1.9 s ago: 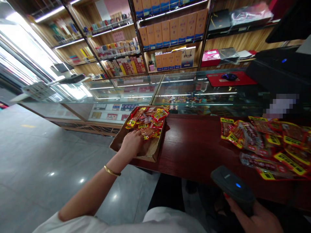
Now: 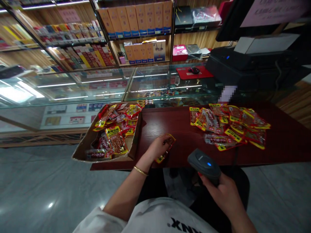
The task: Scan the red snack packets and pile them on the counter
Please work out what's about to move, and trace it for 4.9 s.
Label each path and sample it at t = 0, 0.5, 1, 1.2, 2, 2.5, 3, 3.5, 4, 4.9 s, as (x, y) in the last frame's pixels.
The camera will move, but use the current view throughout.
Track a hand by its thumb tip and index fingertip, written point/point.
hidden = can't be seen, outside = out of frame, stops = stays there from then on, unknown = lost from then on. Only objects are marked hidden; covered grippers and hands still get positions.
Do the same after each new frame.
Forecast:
dark gray handheld barcode scanner: (205, 165) (201, 160) (197, 162) (198, 162) (211, 165) (196, 162) (199, 163) (201, 164) (199, 163) (224, 169)
long red snack packet with yellow ends: hidden hidden hidden hidden hidden (112, 116) (114, 122) (168, 140) (165, 144) (216, 136)
left hand: (168, 144)/(173, 140) (168, 145)/(174, 135) (166, 147)/(173, 138) (168, 144)/(173, 133) (181, 130)/(186, 125) (111, 121)/(109, 111) (119, 129)/(121, 121) (164, 145)/(168, 134) (169, 146)/(172, 134) (203, 138)/(214, 133)
right hand: (201, 174)/(200, 169) (200, 170)/(198, 167) (197, 172)/(197, 171) (198, 172)/(196, 168) (207, 174)/(208, 175) (193, 172)/(193, 171) (196, 173)/(197, 172) (201, 174)/(199, 170) (199, 173)/(197, 170) (221, 177)/(218, 173)

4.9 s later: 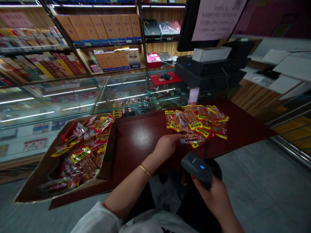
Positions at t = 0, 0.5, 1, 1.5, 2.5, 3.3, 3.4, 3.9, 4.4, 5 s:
dark gray handheld barcode scanner: (197, 168) (193, 170) (175, 169) (176, 169) (175, 170) (172, 167) (172, 167) (182, 167) (185, 168) (172, 168)
small clear packet with red snack: hidden hidden hidden (75, 148) (139, 158) (142, 159) (142, 159) (162, 131) (164, 118) (164, 117)
left hand: (176, 142)/(185, 135) (166, 151)/(173, 141) (90, 143)/(88, 123) (77, 157)/(85, 141) (132, 169)/(139, 165) (133, 166)/(138, 158) (133, 166)/(138, 158) (160, 136)/(161, 131) (166, 125)/(165, 117) (75, 163)/(69, 149)
right hand: (194, 177)/(193, 173) (187, 181)/(189, 181) (172, 182)/(174, 179) (173, 181)/(175, 178) (173, 182)/(174, 179) (170, 178)/(171, 176) (170, 177)/(172, 176) (181, 177)/(180, 173) (183, 179)/(184, 177) (170, 180)/(172, 178)

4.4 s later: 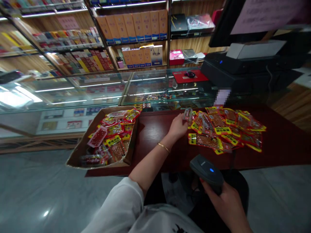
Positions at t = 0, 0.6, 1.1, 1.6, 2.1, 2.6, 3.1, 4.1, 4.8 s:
dark gray handheld barcode scanner: (207, 171) (192, 168) (197, 167) (197, 169) (196, 172) (190, 167) (195, 170) (194, 168) (206, 169)
small red-bordered snack packet: hidden (102, 138) (135, 143) (157, 150) (164, 150) (160, 138) (161, 140) (162, 139) hidden
left hand: (188, 124)/(189, 116) (106, 144)/(102, 132) (135, 144)/(137, 141) (156, 159)/(157, 143) (160, 149)/(158, 141) (158, 134)/(157, 131) (158, 134)/(158, 132) (160, 133)/(159, 131) (184, 121)/(183, 117)
right hand: (205, 182)/(204, 180) (189, 180)/(190, 178) (193, 178)/(194, 178) (195, 180)/(194, 178) (195, 182)/(195, 180) (189, 177)/(188, 172) (194, 180)/(193, 175) (195, 176)/(193, 171) (205, 177)/(203, 174)

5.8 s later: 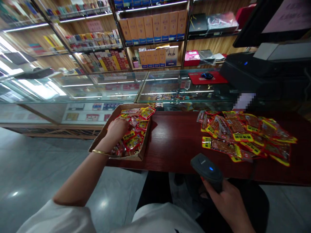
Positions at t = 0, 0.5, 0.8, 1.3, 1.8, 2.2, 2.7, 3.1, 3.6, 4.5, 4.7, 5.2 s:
dark gray handheld barcode scanner: (207, 170) (209, 171) (210, 171) (215, 170) (216, 173) (206, 168) (205, 166) (227, 175) (216, 171) (212, 171) (217, 173) (214, 173)
small red-bordered snack packet: hidden hidden (120, 131) (163, 138) (171, 145) (172, 144) (174, 146) (204, 125) (207, 118) stops
left hand: (129, 126)/(128, 129) (125, 129)/(121, 131) (119, 133)/(123, 125) (162, 138)/(163, 136) (174, 141)/(178, 143) (177, 148)/(176, 138) (175, 149)/(176, 139) (207, 125)/(207, 122) (163, 130)/(166, 124) (170, 140)/(167, 136) (172, 142)/(171, 139) (168, 150)/(173, 146)
right hand: (204, 180)/(205, 179) (207, 180)/(209, 178) (208, 181)/(209, 179) (211, 180)/(211, 179) (213, 183)/(212, 179) (204, 177)/(203, 177) (202, 175)/(201, 172) (222, 182)/(220, 181) (212, 181)/(212, 182) (208, 181)/(208, 178) (212, 182)/(212, 180) (210, 182)/(209, 180)

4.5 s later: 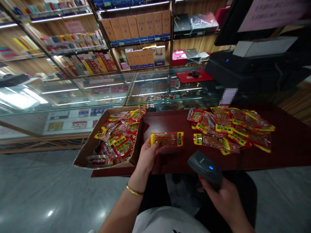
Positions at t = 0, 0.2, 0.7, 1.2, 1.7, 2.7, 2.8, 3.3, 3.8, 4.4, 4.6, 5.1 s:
dark gray handheld barcode scanner: (205, 168) (210, 169) (207, 169) (201, 168) (200, 170) (217, 172) (218, 172) (198, 168) (200, 169) (209, 171) (206, 172) (200, 169)
red snack packet with yellow ends: (167, 139) (170, 141) (170, 144) (171, 145) (170, 145) (216, 110) (216, 110) hidden hidden hidden hidden hidden
slim clear packet with red snack: hidden hidden hidden hidden hidden hidden hidden (123, 125) (114, 134) (169, 148) (169, 150) (168, 147)
left hand: (162, 142)/(159, 137) (165, 143)/(164, 140) (162, 151)/(166, 147) (162, 152)/(166, 145) (162, 151)/(165, 144) (199, 123)/(199, 116) (190, 127)/(193, 119) (127, 128)/(123, 128) (105, 135)/(106, 133) (164, 147)/(164, 145) (164, 142)/(163, 143) (161, 143)/(156, 144)
right hand: (201, 179)/(202, 175) (206, 179)/(206, 177) (204, 179)/(203, 177) (200, 178)/(200, 177) (199, 179)/(199, 180) (215, 182)/(214, 181) (214, 181)/(214, 182) (197, 179)/(197, 176) (198, 179)/(200, 180) (206, 182)/(206, 179) (204, 182)/(203, 179) (199, 178)/(198, 178)

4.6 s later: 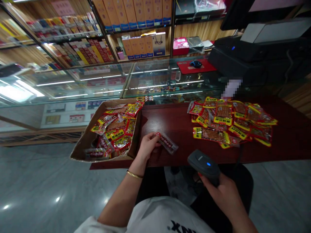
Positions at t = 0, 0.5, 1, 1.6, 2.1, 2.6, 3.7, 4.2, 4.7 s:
dark gray handheld barcode scanner: (204, 165) (198, 162) (199, 160) (208, 161) (215, 163) (199, 161) (203, 161) (200, 161) (200, 159)
slim clear packet with red snack: (167, 143) (166, 140) (165, 140) (183, 119) (210, 110) stops
small clear packet with red snack: hidden hidden hidden hidden hidden (106, 121) (167, 143) stops
left hand: (162, 135)/(160, 137) (159, 136)/(154, 137) (159, 136)/(153, 138) (177, 120)/(175, 117) (179, 121)/(180, 114) (102, 129)/(102, 118) (160, 148)/(165, 136) (166, 148)/(166, 138) (168, 146)/(166, 138)
right hand: (202, 175)/(201, 171) (196, 171)/(196, 171) (196, 168)/(197, 171) (205, 169)/(203, 168) (209, 172)/(209, 173) (195, 171)/(197, 171) (200, 171)/(200, 171) (198, 169)/(197, 171) (198, 168)/(197, 170)

